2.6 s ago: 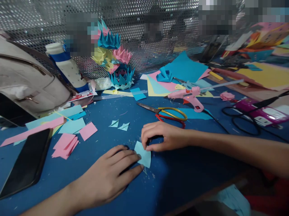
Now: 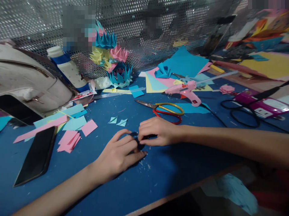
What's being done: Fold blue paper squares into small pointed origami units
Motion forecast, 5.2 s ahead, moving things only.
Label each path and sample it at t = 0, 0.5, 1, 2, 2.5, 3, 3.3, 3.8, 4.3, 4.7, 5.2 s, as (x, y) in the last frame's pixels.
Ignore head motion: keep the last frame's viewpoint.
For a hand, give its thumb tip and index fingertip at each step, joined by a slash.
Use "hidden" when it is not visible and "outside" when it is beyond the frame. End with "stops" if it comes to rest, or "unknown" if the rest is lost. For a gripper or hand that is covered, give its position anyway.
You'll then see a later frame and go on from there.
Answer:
light blue origami paper: (139, 144) (137, 145) (134, 143) (134, 141) (132, 141) (127, 142) (127, 142) (126, 144) (125, 145) (125, 145) (129, 147)
left hand: (142, 152)/(148, 154) (131, 142)/(137, 142) (132, 142)/(137, 142) (134, 143)/(135, 146) (130, 147)/(137, 144) (128, 158)/(134, 146) (129, 161)/(135, 150) (130, 170)/(136, 154) (129, 169)/(135, 152) (128, 170)/(135, 152) (128, 154)/(127, 145)
right hand: (141, 143)/(142, 144) (144, 155)/(138, 149) (142, 154)/(141, 148) (144, 139)/(140, 137) (145, 146)/(140, 143) (145, 146)/(138, 144) (143, 146)/(136, 144) (137, 146)/(128, 142) (127, 143)/(118, 141) (127, 143)/(119, 141) (149, 150)/(141, 146)

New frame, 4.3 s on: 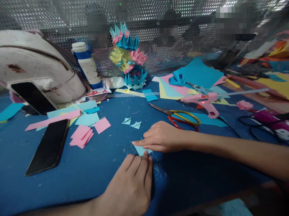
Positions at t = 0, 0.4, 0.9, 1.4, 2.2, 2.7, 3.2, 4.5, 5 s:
light blue origami paper: (142, 149) (142, 150) (145, 152) (141, 151) (149, 157) (153, 155) (150, 153) stops
left hand: (148, 176)/(154, 158) (146, 176)/(153, 159) (146, 160)/(144, 150) (142, 147)/(141, 149) (143, 148)/(145, 140) (151, 164)/(156, 162) (148, 170)/(158, 164) (150, 168)/(157, 162) (149, 168)/(156, 162)
right hand: (144, 147)/(133, 144) (144, 147)/(134, 144) (168, 159)/(157, 153) (142, 152)/(147, 146) (161, 167)/(148, 153) (158, 155)/(156, 157) (152, 151)/(155, 151) (150, 147)/(153, 149) (150, 147)/(152, 149)

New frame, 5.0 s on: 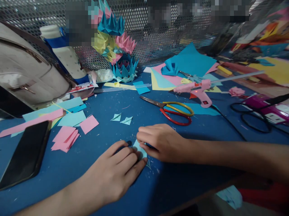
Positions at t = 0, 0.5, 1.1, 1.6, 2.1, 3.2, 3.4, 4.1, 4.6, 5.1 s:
left hand: (139, 168)/(148, 159) (137, 167)/(150, 167) (137, 174)/(150, 162) (134, 177)/(151, 163) (137, 168)/(150, 161) (140, 154)/(140, 154) (141, 163)/(144, 159) (134, 183)/(142, 168) (135, 189)/(145, 168) (131, 195)/(146, 169)
right hand: (141, 143)/(144, 145) (141, 144)/(143, 145) (140, 144)/(142, 144) (140, 140)/(140, 137) (153, 151)/(154, 148) (155, 164)/(149, 160) (155, 164)/(150, 160) (156, 165)/(148, 159) (157, 163)/(150, 158) (158, 162)/(149, 156)

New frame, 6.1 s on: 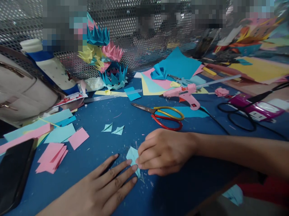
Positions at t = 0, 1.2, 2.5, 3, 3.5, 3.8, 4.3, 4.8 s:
left hand: outside/(138, 180) outside/(139, 178) outside/(140, 179) outside/(138, 171) outside/(138, 174) outside/(140, 177) stops
right hand: (149, 175)/(141, 169) (135, 156)/(138, 154) (136, 159)/(139, 158) (136, 159)/(139, 158) (136, 159)/(139, 158) (136, 159)/(139, 158) (134, 157)/(140, 156) (133, 157)/(138, 155)

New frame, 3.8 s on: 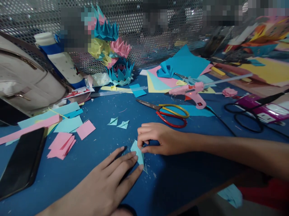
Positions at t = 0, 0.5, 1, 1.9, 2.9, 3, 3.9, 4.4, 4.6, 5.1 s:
left hand: outside/(144, 168) outside/(146, 171) outside/(145, 170) outside/(147, 173) outside/(149, 179) outside/(148, 179) outside/(151, 182) stops
right hand: (141, 151)/(143, 151) (139, 150)/(144, 149) (138, 150)/(143, 148) (144, 158)/(134, 154) (151, 165)/(142, 159) (150, 155)/(144, 153) (136, 148)/(128, 142) (136, 147)/(130, 143) (136, 147)/(129, 143) (137, 146)/(131, 142)

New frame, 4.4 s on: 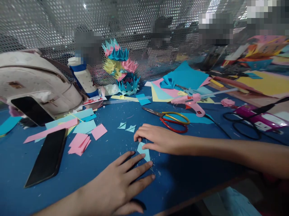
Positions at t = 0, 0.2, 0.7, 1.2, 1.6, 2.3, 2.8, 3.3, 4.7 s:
left hand: outside/(155, 177) outside/(155, 177) (145, 215)/(156, 176) (144, 213)/(155, 176) outside/(155, 171) (145, 215)/(156, 173) (145, 214)/(155, 174) (145, 215)/(156, 174) (143, 181)/(144, 154)
right hand: (143, 148)/(137, 144) (143, 148)/(136, 144) (144, 147)/(138, 143) (143, 144)/(137, 142) (143, 145)/(140, 143) (145, 145)/(139, 143) (146, 142)/(140, 142) (142, 147)/(140, 145) (148, 151)/(146, 151)

